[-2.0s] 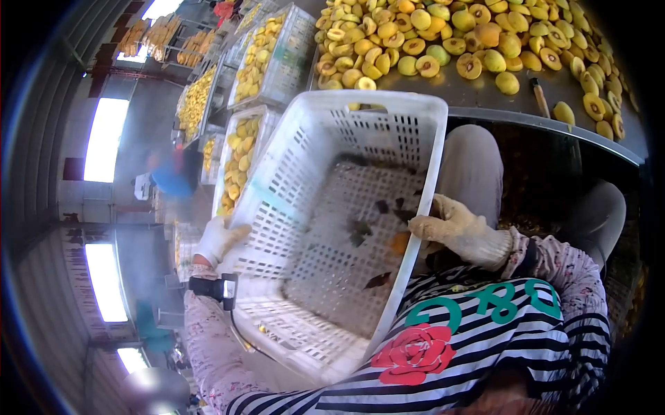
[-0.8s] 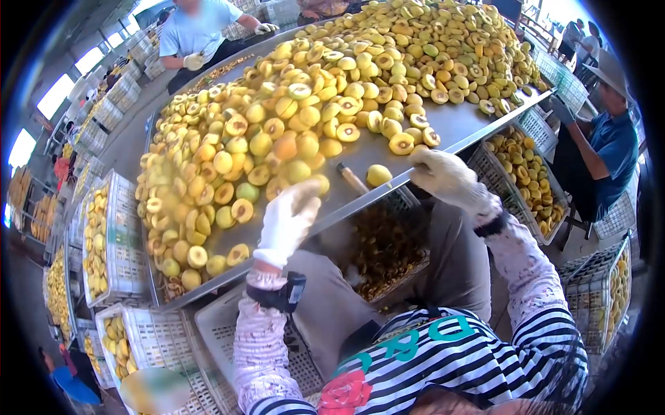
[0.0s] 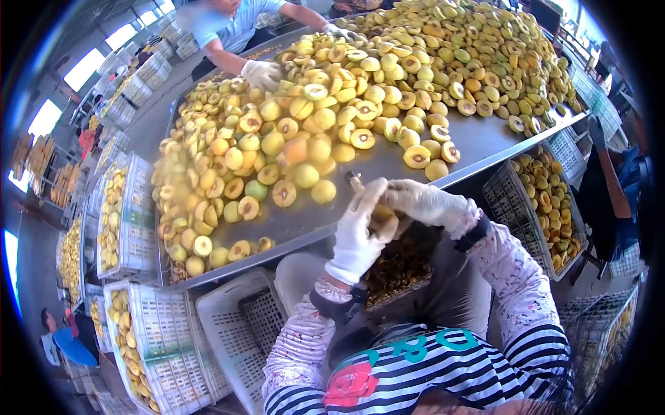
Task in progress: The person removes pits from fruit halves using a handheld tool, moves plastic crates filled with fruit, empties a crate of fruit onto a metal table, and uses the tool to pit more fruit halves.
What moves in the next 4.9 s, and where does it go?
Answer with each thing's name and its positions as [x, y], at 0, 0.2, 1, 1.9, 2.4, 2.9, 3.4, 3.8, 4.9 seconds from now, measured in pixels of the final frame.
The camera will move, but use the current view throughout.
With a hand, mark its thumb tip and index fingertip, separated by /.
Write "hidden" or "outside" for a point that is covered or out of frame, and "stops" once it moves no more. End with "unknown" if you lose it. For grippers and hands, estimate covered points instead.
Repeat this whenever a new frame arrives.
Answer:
wooden-handled pitting tool: [355, 184] [355, 184] [355, 184] [355, 184] [355, 184] [352, 175] [373, 164] [378, 293] [382, 291]
yellow peach half: [382, 218] [395, 252] hidden hidden [341, 275] [322, 205] stops
yellow peach half: [323, 191] [323, 191] [298, 242] [254, 273] [264, 251] [290, 220] stops
orange-yellow peach half: [296, 149] [296, 149] [296, 149] [296, 149] [296, 149] [291, 145] [259, 226] [255, 311] [355, 253]
left hand: [388, 216]/[381, 184] [361, 211]/[364, 203] [290, 241]/[300, 223] [243, 256]/[247, 250] [260, 244]/[252, 229] [291, 163]/[294, 142] [235, 234]/[245, 205] [231, 327]/[238, 287] [340, 232]/[359, 232]
right hand: [382, 197]/[371, 202] [398, 222]/[392, 214] [379, 304]/[372, 299] [350, 251]/[352, 249] [329, 267]/[327, 272] [346, 182]/[344, 170] [370, 161]/[364, 162] [360, 270]/[351, 276] [374, 294]/[374, 281]

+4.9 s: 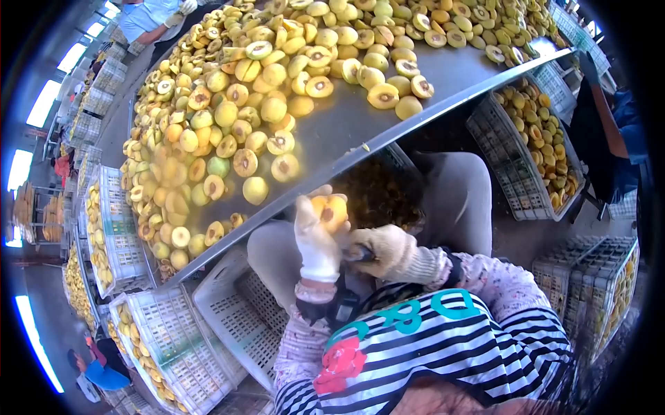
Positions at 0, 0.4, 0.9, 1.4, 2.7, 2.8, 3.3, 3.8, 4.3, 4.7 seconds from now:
wooden-handled pitting tool: [364, 252] [353, 250] [325, 244] [333, 238] [339, 247] [335, 251] [370, 257] [358, 226] [334, 233] [330, 225]
yellow peach half: [255, 190] [255, 190] [255, 190] [255, 190] [255, 190] [255, 190] [255, 190] [256, 186] [305, 222] [301, 219]
orange-yellow peach half: [329, 213] [316, 230] [306, 228] [324, 217] [345, 218] [347, 219] [328, 226] [283, 255] [248, 278] [248, 278]
left hand: [302, 196]/[326, 191] [279, 225]/[307, 210] [265, 230]/[286, 215] [296, 220]/[307, 199] [307, 205]/[322, 188] [309, 207]/[323, 189] [304, 218]/[316, 199] [264, 192]/[248, 173] [268, 211]/[302, 198] [276, 221]/[286, 194]
right hand: [353, 258]/[351, 244] [346, 266]/[344, 253] [310, 254]/[317, 264] [319, 245]/[336, 262] [342, 230]/[345, 271] [339, 237]/[343, 275] [374, 237]/[387, 284] [360, 226]/[368, 251] [329, 246]/[330, 241] [318, 238]/[320, 242]

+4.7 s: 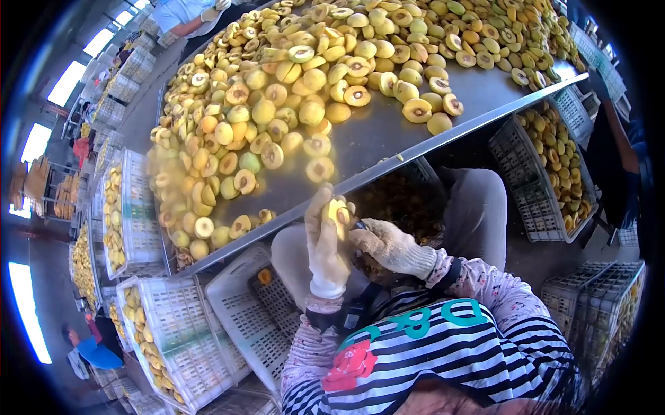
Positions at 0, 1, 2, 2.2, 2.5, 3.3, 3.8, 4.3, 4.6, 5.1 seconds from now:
wooden-handled pitting tool: [361, 228] [357, 245] [361, 242] [363, 245] [363, 239] [357, 259] [346, 255] [357, 256] [372, 260] [359, 257]
yellow peach half: [337, 218] [336, 232] [339, 226] [345, 232] [346, 221] [362, 241] [362, 241] [371, 230] [369, 231] [369, 218]
left hand: [315, 216]/[326, 192] [341, 219]/[345, 212] [318, 215]/[344, 212] [327, 211]/[353, 212] [336, 201]/[348, 186] [345, 219]/[359, 201] [336, 212]/[351, 193] [328, 209]/[338, 188] [327, 214]/[340, 199] [347, 240]/[346, 226]
right hand: [351, 238]/[351, 243] [345, 257]/[347, 262] [349, 255]/[347, 253] [351, 257]/[355, 250] [351, 252]/[354, 258] [352, 264]/[363, 282] [349, 259]/[359, 277] [368, 242]/[371, 274] [386, 240]/[392, 284] [349, 269]/[358, 282]

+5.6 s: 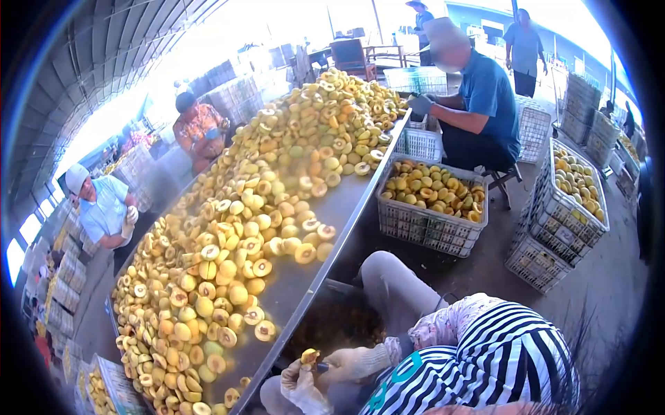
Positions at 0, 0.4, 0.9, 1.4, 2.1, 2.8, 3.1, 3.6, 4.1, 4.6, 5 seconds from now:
wooden-handled pitting tool: [324, 367] [313, 372] [300, 377] [267, 390] [239, 413] outside outside [380, 313] [309, 337] [320, 352] [315, 350]
yellow peach half: [265, 331] [265, 331] [265, 331] [265, 331] [265, 331] [265, 331] [265, 331] [271, 329] [280, 345] [308, 360] [301, 351]
yellow peach half: [310, 358] [343, 395] outside outside stops
left hand: [303, 365]/[299, 361] [314, 389]/[312, 391] outside outside outside outside outside [283, 329]/[278, 323] [278, 333]/[268, 323] [283, 347]/[291, 338] [274, 343]/[285, 336]
right hand: [320, 380]/[328, 380] [318, 383]/[312, 369] [309, 392]/[300, 378] [277, 399]/[276, 392] outside outside outside [386, 323]/[378, 315] [312, 342]/[318, 350] [317, 357]/[324, 363] [312, 357]/[318, 363]

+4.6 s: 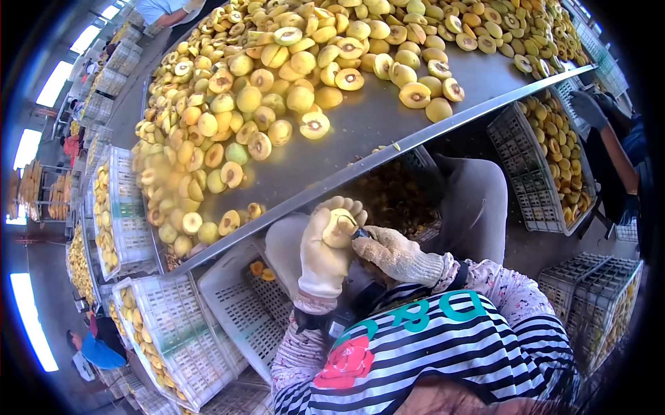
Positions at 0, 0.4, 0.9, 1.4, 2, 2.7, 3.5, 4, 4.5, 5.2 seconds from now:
wooden-handled pitting tool: [361, 234] [357, 230] [365, 237] [355, 246] [367, 222] [367, 244] [350, 234] [347, 255] [370, 229] [367, 237]
yellow peach half: [339, 226] [338, 214] [348, 217] [353, 228] [303, 239] [276, 271] [255, 296] stops
yellow peach half: [230, 222] [230, 222] [230, 222] [230, 222] [230, 222] [260, 194] [331, 216] [340, 231] [316, 242] hidden
yellow peach half: [232, 174] [232, 174] [232, 174] [232, 174] [232, 174] [232, 174] [232, 174] [232, 174] [232, 174] [240, 186]
left hand: [321, 207]/[339, 200] [313, 199]/[333, 194] [320, 202]/[350, 202] [332, 208]/[357, 225] [273, 241]/[296, 228] [266, 198]/[252, 182] [304, 201]/[328, 198] [310, 207]/[346, 220] [301, 221]/[321, 221] [249, 184]/[238, 173]
right hand: [354, 243]/[354, 246] [348, 241]/[349, 245] [360, 243]/[363, 259] [351, 251]/[366, 272] [371, 220]/[376, 253] [363, 255]/[355, 254] [338, 243]/[344, 249] [347, 250]/[359, 275] [382, 219]/[386, 255] [364, 236]/[372, 259]

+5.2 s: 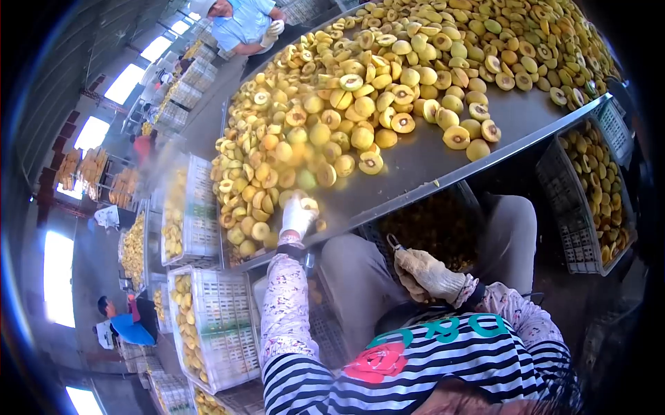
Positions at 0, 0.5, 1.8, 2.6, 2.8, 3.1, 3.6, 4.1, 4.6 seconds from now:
wooden-handled pitting tool: [401, 254] [391, 252] [409, 265] [393, 254] [373, 252] [384, 248] [382, 251] [391, 251] [391, 259]
yellow peach half: [306, 205] [371, 243] [382, 243] hidden hidden hidden hidden hidden hidden
greenish-yellow peach half: [286, 199] [286, 199] [286, 199] [288, 204] [327, 233] [369, 235] [365, 238] [380, 232] [381, 242]
left hand: [314, 205]/[306, 195] [346, 224]/[367, 227] [366, 219]/[383, 214] [304, 209]/[295, 204] [306, 225]/[316, 213] [340, 218]/[362, 217] [338, 220]/[360, 220] [364, 223]/[371, 208] [368, 223]/[380, 212]
right hand: [399, 253]/[403, 274] [381, 261]/[385, 259] [414, 249]/[418, 283] [391, 252]/[396, 272] [368, 260]/[370, 268] [371, 254]/[379, 256] [368, 259]/[372, 251] [380, 261]/[380, 255] [379, 268]/[378, 269]

